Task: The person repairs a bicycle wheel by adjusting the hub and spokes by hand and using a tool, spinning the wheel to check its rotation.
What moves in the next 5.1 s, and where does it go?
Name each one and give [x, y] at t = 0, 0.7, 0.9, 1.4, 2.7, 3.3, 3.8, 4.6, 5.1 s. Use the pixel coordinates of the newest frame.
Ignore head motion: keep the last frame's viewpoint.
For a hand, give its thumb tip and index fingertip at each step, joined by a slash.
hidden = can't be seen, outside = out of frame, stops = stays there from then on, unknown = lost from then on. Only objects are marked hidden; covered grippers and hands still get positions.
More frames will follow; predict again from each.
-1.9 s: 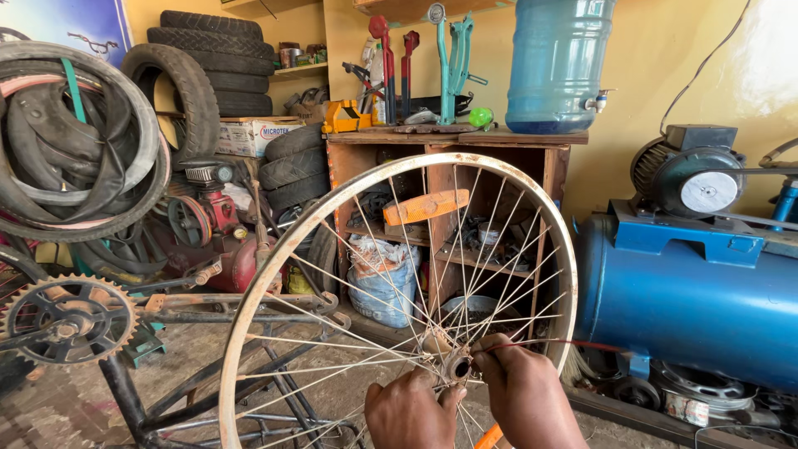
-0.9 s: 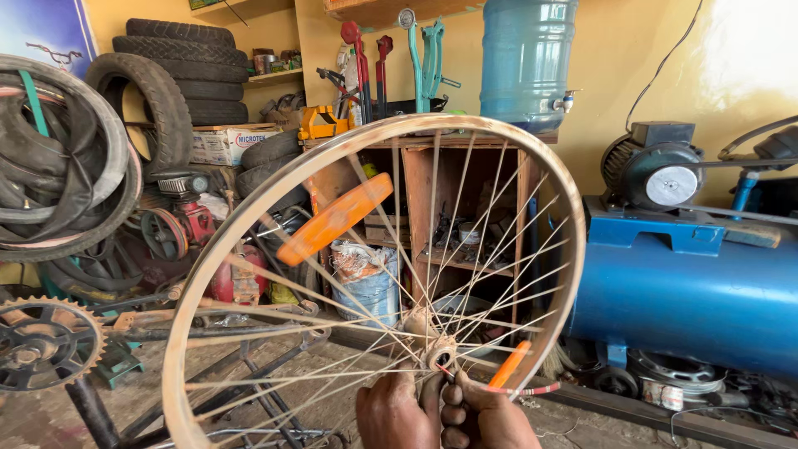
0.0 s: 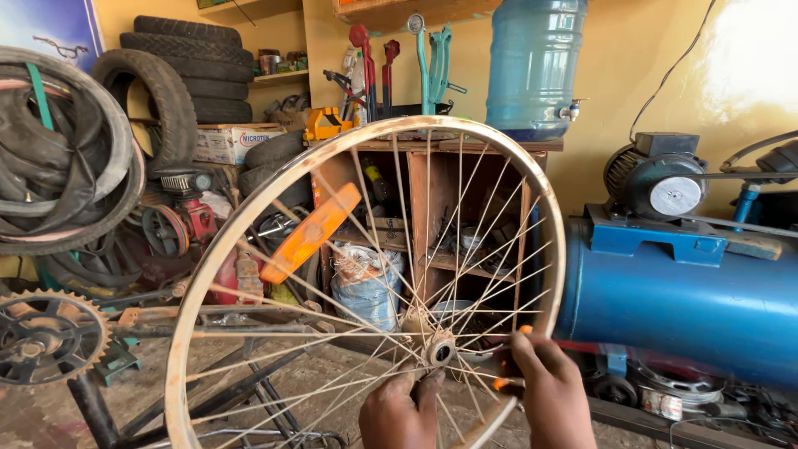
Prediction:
spoked bicycle wheel with orange reflectors: [419, 327] [483, 362] [494, 362] [445, 340] [438, 352] [432, 339] [435, 333] [390, 320] [406, 272]
thin red wire tool: [567, 347] [583, 358] [585, 325] [620, 272] [523, 291] [547, 301] [534, 382] [593, 335] [630, 355]
left hand: [434, 375]/[421, 360] [472, 408]/[458, 406] [477, 427]/[438, 356] [463, 384]/[445, 377] [458, 407]/[440, 404] [450, 390]/[439, 387] [450, 384]/[439, 366] [394, 371]/[388, 372] [355, 290]/[350, 287]
right hand: [521, 337]/[505, 342] [541, 338]/[527, 335] [537, 330]/[521, 329] [525, 318]/[519, 321] [494, 357]/[495, 350] [489, 348]/[490, 343] [477, 369]/[471, 366] [527, 350]/[518, 343] [582, 362]/[550, 349]

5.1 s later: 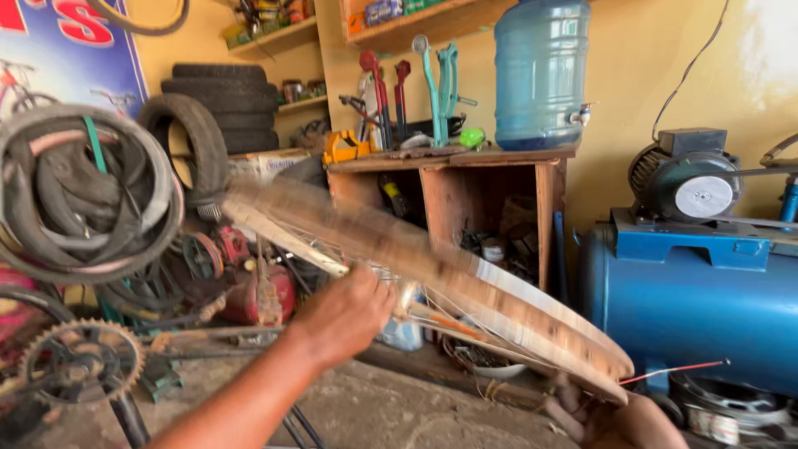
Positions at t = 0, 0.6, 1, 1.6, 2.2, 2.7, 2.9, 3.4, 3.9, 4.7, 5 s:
spoked bicycle wheel with orange reflectors: [418, 289] [413, 270] [422, 368] [431, 322] [428, 334] [474, 366] [463, 385] [428, 363] [441, 380] [436, 379] [434, 381]
thin red wire tool: [661, 370] [638, 349] [654, 354] [571, 348] [493, 342] [536, 293] [493, 290] [586, 342] [535, 365] [565, 362] [540, 348]
left hand: [367, 309]/[363, 306] [363, 294]/[367, 275] [330, 352]/[308, 336] [437, 264]/[413, 235] [446, 245]/[406, 225] [466, 424]/[435, 334] [483, 435]/[439, 370] [454, 399]/[412, 376] [467, 430]/[430, 372] [460, 420]/[416, 379] [463, 421]/[426, 394]
right hand: [608, 378]/[573, 364] [598, 363]/[572, 352] [591, 370]/[594, 376] [616, 383]/[600, 386] [472, 366]/[455, 381] [523, 338]/[506, 359] [502, 342]/[492, 360] [505, 374]/[493, 368] [489, 394]/[483, 378] [487, 392]/[481, 383] [484, 387]/[482, 385]

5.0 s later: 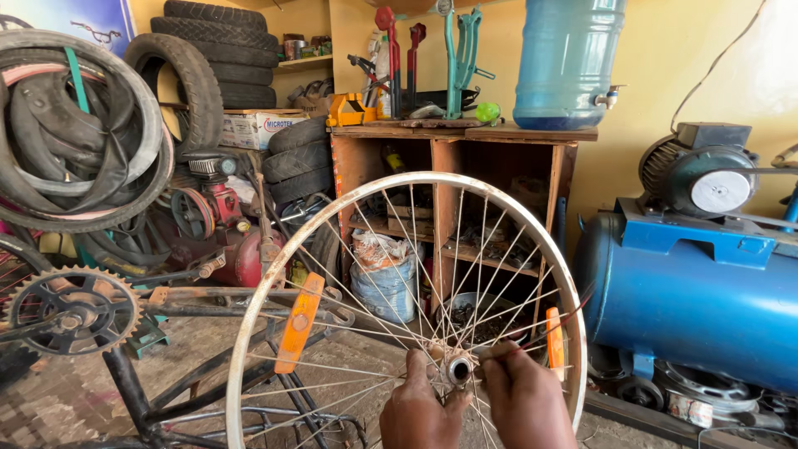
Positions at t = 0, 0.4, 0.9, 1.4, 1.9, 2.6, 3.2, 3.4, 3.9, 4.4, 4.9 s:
spoked bicycle wheel with orange reflectors: [439, 354] [432, 354] [431, 351] [431, 347] [434, 343] [419, 316] [395, 312] [415, 350] [442, 350] [454, 346] [463, 347]
thin red wire tool: [549, 328] [537, 394] [534, 371] [535, 358] [557, 326] [597, 383] [695, 370] [638, 365] [540, 409] [537, 409] [548, 377]
left hand: [466, 394]/[430, 366] [457, 391]/[418, 361] [456, 385]/[417, 365] [459, 390]/[409, 342] [450, 397]/[439, 339] [437, 359]/[418, 335] [411, 360]/[392, 314] [440, 377]/[412, 338] [461, 368]/[397, 360] [462, 373]/[446, 372] [469, 371]/[457, 375]
right hand: [489, 362]/[486, 361] [469, 384]/[467, 376] [472, 370]/[470, 360] [474, 364]/[476, 360] [490, 367]/[485, 378] [539, 363]/[521, 357] [638, 330]/[609, 331] [551, 344]/[538, 334] [490, 377]/[486, 369] [495, 367]/[492, 358] [490, 360]/[485, 351]

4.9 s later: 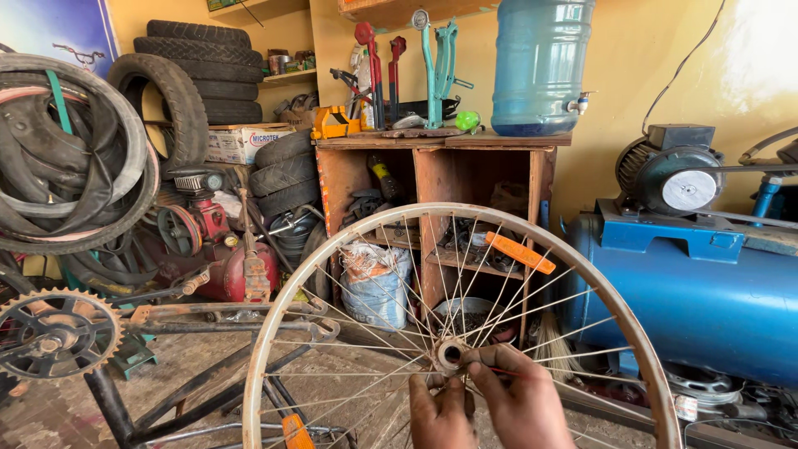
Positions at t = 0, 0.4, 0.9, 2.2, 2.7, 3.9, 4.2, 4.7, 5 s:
spoked bicycle wheel with orange reflectors: [449, 353] [457, 350] [458, 344] [442, 336] [441, 337] [456, 347] [456, 344] stops
thin red wire tool: [530, 378] [558, 382] [546, 400] [596, 379] [555, 402] [566, 364] [583, 372] [595, 354] [602, 347]
left hand: [455, 376]/[444, 381] [461, 373]/[452, 378] [459, 371]/[455, 376] [457, 355]/[450, 354] [463, 378]/[453, 351] [456, 369]/[450, 353] [468, 378]/[451, 354] [467, 383]/[458, 345] [473, 380]/[463, 357]
right hand: [473, 364]/[469, 356] [480, 362]/[474, 352] [493, 363]/[486, 348] [520, 358]/[511, 346] [495, 366]/[493, 350] [508, 361]/[497, 360] [509, 355]/[504, 349] stops

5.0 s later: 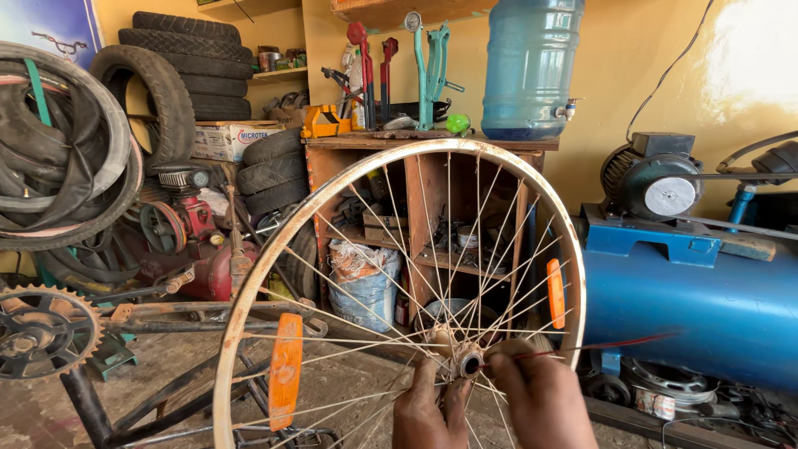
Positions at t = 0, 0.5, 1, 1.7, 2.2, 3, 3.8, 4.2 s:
spoked bicycle wheel with orange reflectors: [443, 340] [443, 339] [430, 331] [448, 341] [449, 343] [434, 338] stops
thin red wire tool: [586, 348] [573, 318] [575, 376] [560, 380] [564, 376] [580, 386] [539, 379] [523, 376]
left hand: [460, 380]/[450, 358] [456, 393]/[448, 355] [438, 373]/[418, 333] [442, 378]/[433, 347] [436, 390]/[431, 353] [448, 384]/[436, 359] [447, 379]/[433, 342] [448, 384]/[446, 349]
right hand: [497, 354]/[492, 351] [506, 356]/[496, 367] [521, 359]/[501, 355] [481, 370]/[469, 371] [493, 372]/[482, 370] [494, 366]/[494, 360] [486, 356]/[486, 357] [481, 384]/[476, 393]

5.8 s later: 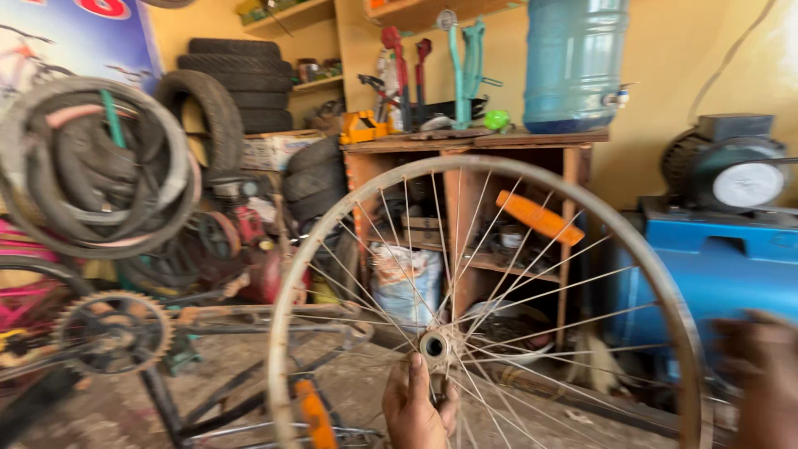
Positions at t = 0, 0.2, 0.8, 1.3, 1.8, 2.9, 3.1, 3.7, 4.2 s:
spoked bicycle wheel with orange reflectors: [446, 342] [435, 339] [432, 336] [443, 330] [448, 324] [431, 332] [439, 330] [456, 328] [456, 327]
thin red wire tool: hidden hidden hidden hidden [691, 138] [585, 416] [602, 407] [575, 429] [606, 353]
left hand: [415, 354]/[431, 353] [386, 359]/[418, 351] [371, 363]/[413, 358] [419, 365]/[448, 371] [420, 356]/[449, 360] [417, 367]/[438, 361] [426, 364]/[445, 359] [444, 360]/[464, 360] [437, 360]/[462, 361]
right hand: [722, 314]/[710, 315] [522, 348]/[505, 354] [450, 378]/[441, 380] [660, 255]/[638, 261] [609, 152]/[589, 165] [505, 388]/[494, 367] [502, 377]/[495, 365] [503, 371]/[503, 358] [506, 364]/[497, 373]

